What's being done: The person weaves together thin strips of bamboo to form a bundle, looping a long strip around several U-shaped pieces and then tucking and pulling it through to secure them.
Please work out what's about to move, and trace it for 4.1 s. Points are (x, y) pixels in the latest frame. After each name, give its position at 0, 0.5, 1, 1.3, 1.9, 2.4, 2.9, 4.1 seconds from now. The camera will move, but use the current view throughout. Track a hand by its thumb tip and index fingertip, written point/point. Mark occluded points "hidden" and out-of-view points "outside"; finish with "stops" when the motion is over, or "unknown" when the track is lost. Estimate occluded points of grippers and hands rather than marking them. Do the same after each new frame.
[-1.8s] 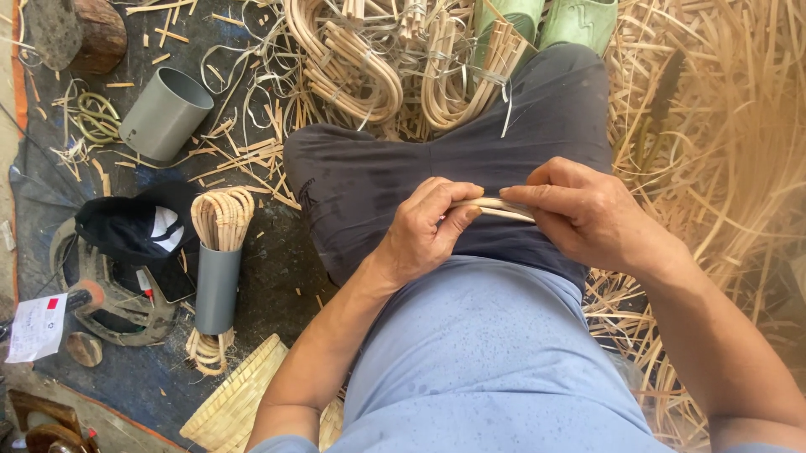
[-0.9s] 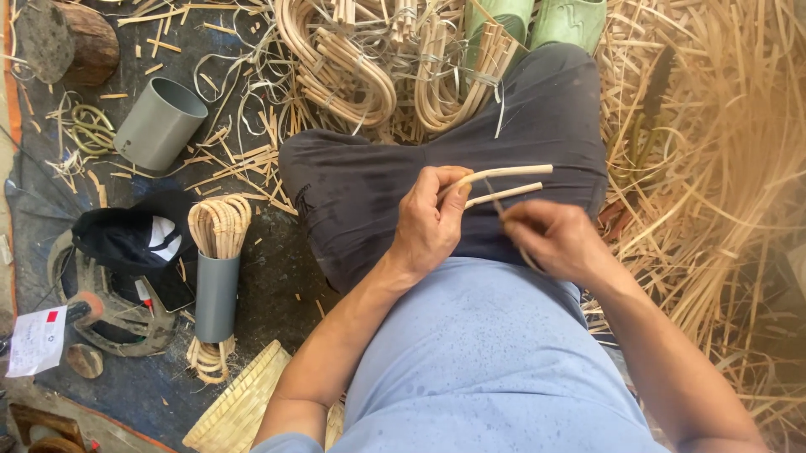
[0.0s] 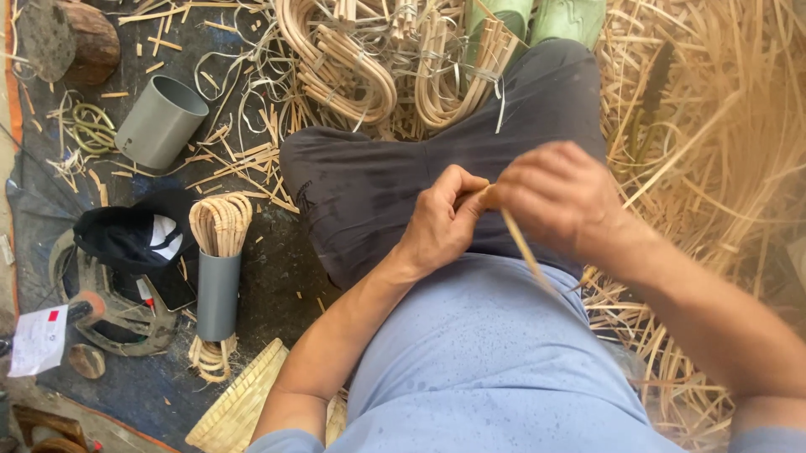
U-shaped bamboo rod: (482, 195) (518, 204) (512, 185) (520, 188) (527, 206) (533, 214) (529, 197) (532, 206)
long thin bamboo strip: (519, 239) (569, 162) (569, 191) (622, 190) (568, 181) (559, 189) (574, 249) (567, 205)
left hand: (486, 194)/(484, 190) (505, 211)/(507, 200) (498, 188)/(499, 187) (510, 189)/(510, 188) (518, 213)/(515, 202) (519, 219)/(527, 204) (514, 206)/(520, 196) (521, 212)/(516, 210)
right hand: (503, 204)/(497, 190) (503, 185)/(514, 197) (638, 150)/(647, 151) (525, 228)/(515, 208) (524, 182)/(528, 182) (516, 201)/(526, 216) (667, 186)/(677, 182) (525, 195)/(533, 182)

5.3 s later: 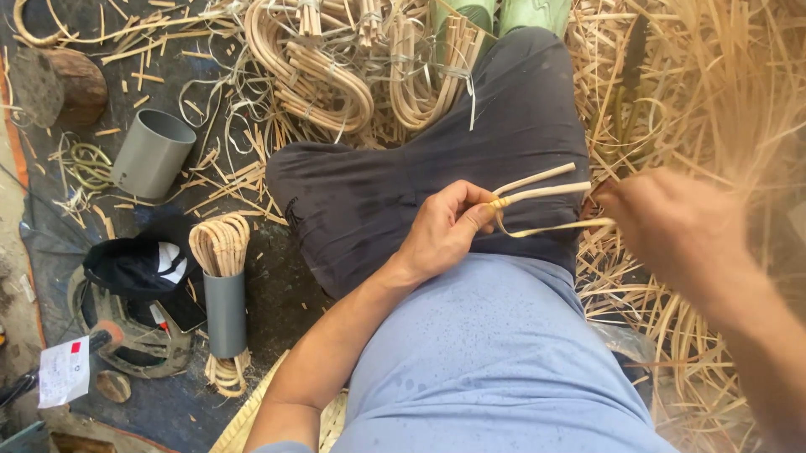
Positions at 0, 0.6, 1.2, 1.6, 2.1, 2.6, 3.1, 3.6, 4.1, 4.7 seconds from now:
U-shaped bamboo rod: (505, 200) (493, 209) (518, 216) (519, 200) (451, 198) (422, 177) (286, 138) (201, 140) (430, 163) (462, 174)
long thin bamboo strip: (567, 226) (512, 243) (528, 240) (569, 219) (517, 190) (500, 248) (485, 230) (496, 235) (523, 180) (586, 236)
left hand: (490, 206)/(496, 205) (497, 223)/(501, 217) (506, 225)/(511, 211) (498, 209)/(504, 202) (419, 203)/(430, 197) (399, 185)/(404, 178) (249, 151)/(255, 142) (181, 148)/(183, 139) (404, 177)/(411, 170) (445, 187)/(448, 181)
right hand: (603, 210)/(620, 201) (504, 207)/(499, 194) (506, 200)/(515, 200) (575, 246)/(595, 212) (579, 197)/(582, 186) (573, 289)/(565, 282) (683, 289)/(706, 260) (685, 272)/(721, 248) (435, 218)/(434, 168) (456, 193)/(455, 179)

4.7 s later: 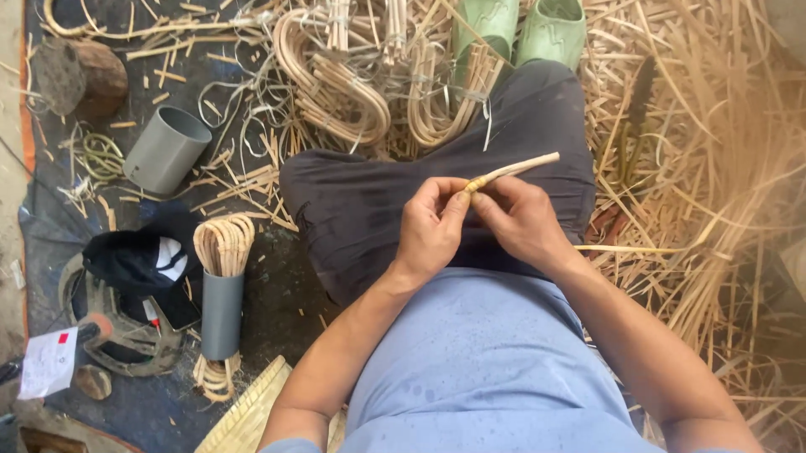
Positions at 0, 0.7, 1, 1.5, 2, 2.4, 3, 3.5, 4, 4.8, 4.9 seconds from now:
U-shaped bamboo rod: (481, 181) (488, 183) (478, 178) (460, 182) (465, 193) (473, 201) (478, 202) (460, 180) (472, 174) (466, 171) (465, 176)
long thin bamboo strip: (598, 248) (591, 238) (481, 218) (478, 249) (512, 218) (517, 196) (520, 192) (549, 173) (484, 224) (493, 240) (494, 245)
left hand: (464, 192)/(467, 187) (473, 193)/(479, 184) (460, 190)/(466, 180) (442, 191)/(449, 183) (462, 210)/(461, 199) (461, 213)/(458, 195) (463, 212)/(470, 198) (446, 191)/(451, 182) (458, 188)/(463, 181) (447, 176)/(453, 170) (448, 183)/(456, 178)
right hand: (475, 199)/(473, 186) (482, 205)/(483, 206) (490, 226)/(486, 214) (475, 230)/(458, 215) (463, 183)/(464, 173) (462, 180)/(464, 183) (464, 187)/(471, 198) (586, 146)/(595, 143) (487, 214)/(475, 202) (499, 207)/(482, 189) (488, 195)/(481, 174)

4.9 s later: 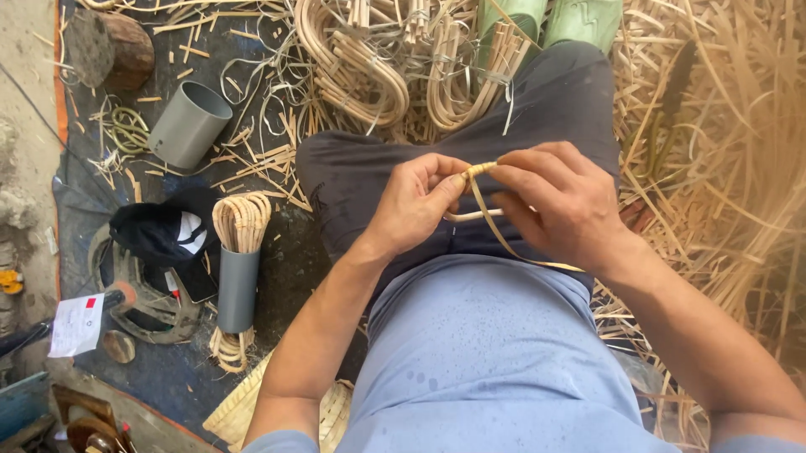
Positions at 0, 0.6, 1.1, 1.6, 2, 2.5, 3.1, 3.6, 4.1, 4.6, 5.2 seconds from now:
U-shaped bamboo rod: (479, 174) (478, 199) (475, 198) (482, 181) (483, 198) (501, 205) (506, 208) (506, 201) (512, 208) (529, 226) (517, 217)
long thin bamboo strip: (506, 245) (498, 257) (499, 256) (498, 243) (514, 249) (554, 180) (571, 184) (534, 237) (540, 254) (586, 210) (556, 254)
left hand: (461, 179)/(469, 174) (474, 198)/(484, 192) (471, 196)/(481, 188) (465, 185)/(474, 174) (479, 200)/(486, 192) (487, 212)/(489, 203) (482, 215)/(492, 205) (491, 205)/(496, 201) (507, 222)/(513, 216) (511, 231)/(518, 209) (513, 236)/(519, 222)
right hand: (502, 196)/(495, 173) (484, 199)/(489, 189) (479, 202)/(485, 191) (491, 209)/(481, 203) (489, 192)/(485, 183) (492, 180)/(496, 186) (505, 193)/(512, 201) (583, 210)/(576, 201) (527, 214)/(520, 201) (519, 203)/(518, 218) (529, 214)/(528, 211)

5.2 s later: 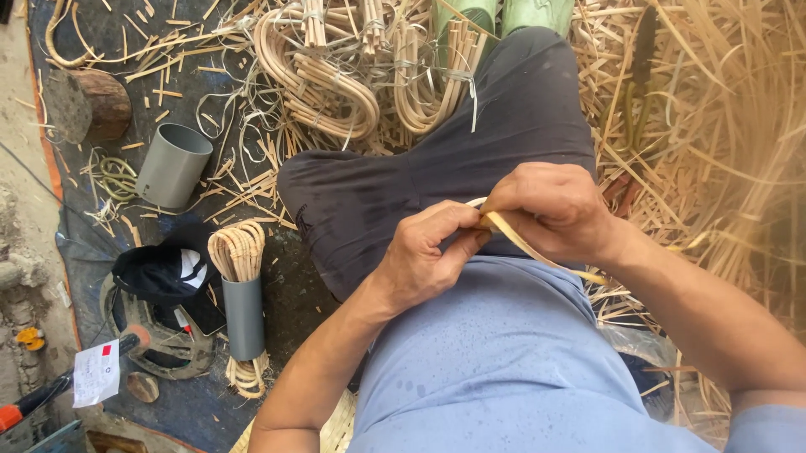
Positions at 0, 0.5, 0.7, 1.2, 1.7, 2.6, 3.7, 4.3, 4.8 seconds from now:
U-shaped bamboo rod: (485, 218) (499, 224) (496, 210) (497, 212) (493, 219) (488, 194) (510, 221) (490, 195) (490, 216)
long thin bamboo strip: (529, 249) (577, 194) (584, 189) (512, 209) (501, 229) (478, 221) (572, 216) (538, 225) (532, 290)
left hand: (484, 237)/(487, 223) (484, 232)/(484, 217) (476, 221)/(478, 208) (485, 218)/(484, 209) (481, 228)/(483, 219) (469, 201)/(472, 201) (496, 227)/(505, 209) (474, 202)/(482, 197) (491, 222)/(503, 213)
right hand: (496, 213)/(495, 210) (482, 200)/(494, 217) (522, 173)/(523, 177) (513, 215)/(502, 208) (506, 222)/(507, 217) (482, 243)/(473, 232) (494, 196)/(497, 211) (577, 185)/(573, 181) (500, 231)/(488, 216)

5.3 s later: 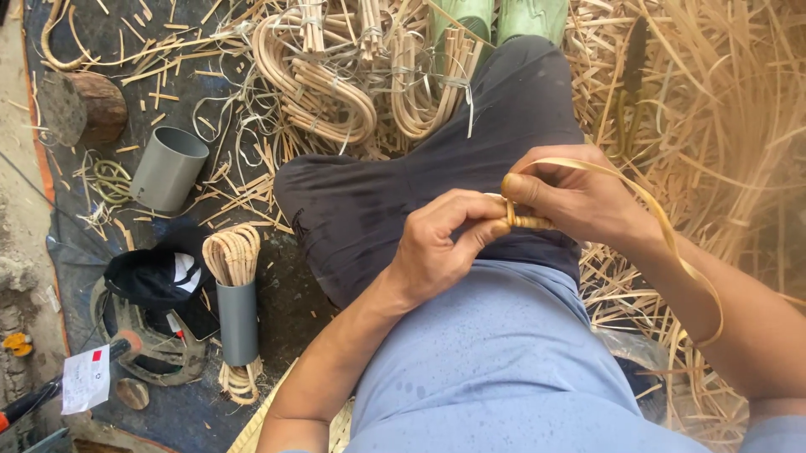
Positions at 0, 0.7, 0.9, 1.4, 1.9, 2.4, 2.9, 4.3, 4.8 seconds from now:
U-shaped bamboo rod: (514, 220) (515, 221) (514, 217) (496, 195) (496, 196) (517, 212) (512, 210) (527, 227) (511, 194)
long thin bamboo strip: (623, 180) (625, 200) (633, 203) (571, 212) (522, 290) (646, 203) (668, 204) (658, 212) (616, 205)
left hand: (502, 224)/(500, 206) (498, 225)/(500, 216) (498, 222)/(503, 205) (477, 203)/(482, 197) (483, 202)/(490, 196) (505, 218)/(505, 201) (497, 219)/(500, 204) (511, 230)/(515, 211) (488, 201)/(492, 197)
right hand: (506, 182)/(507, 191) (497, 186)/(503, 205) (493, 186)/(506, 209) (647, 150)/(654, 142) (496, 240)/(481, 224) (513, 183)/(513, 182) (531, 191)/(533, 193) (511, 197)/(514, 208) (702, 166)/(710, 160)

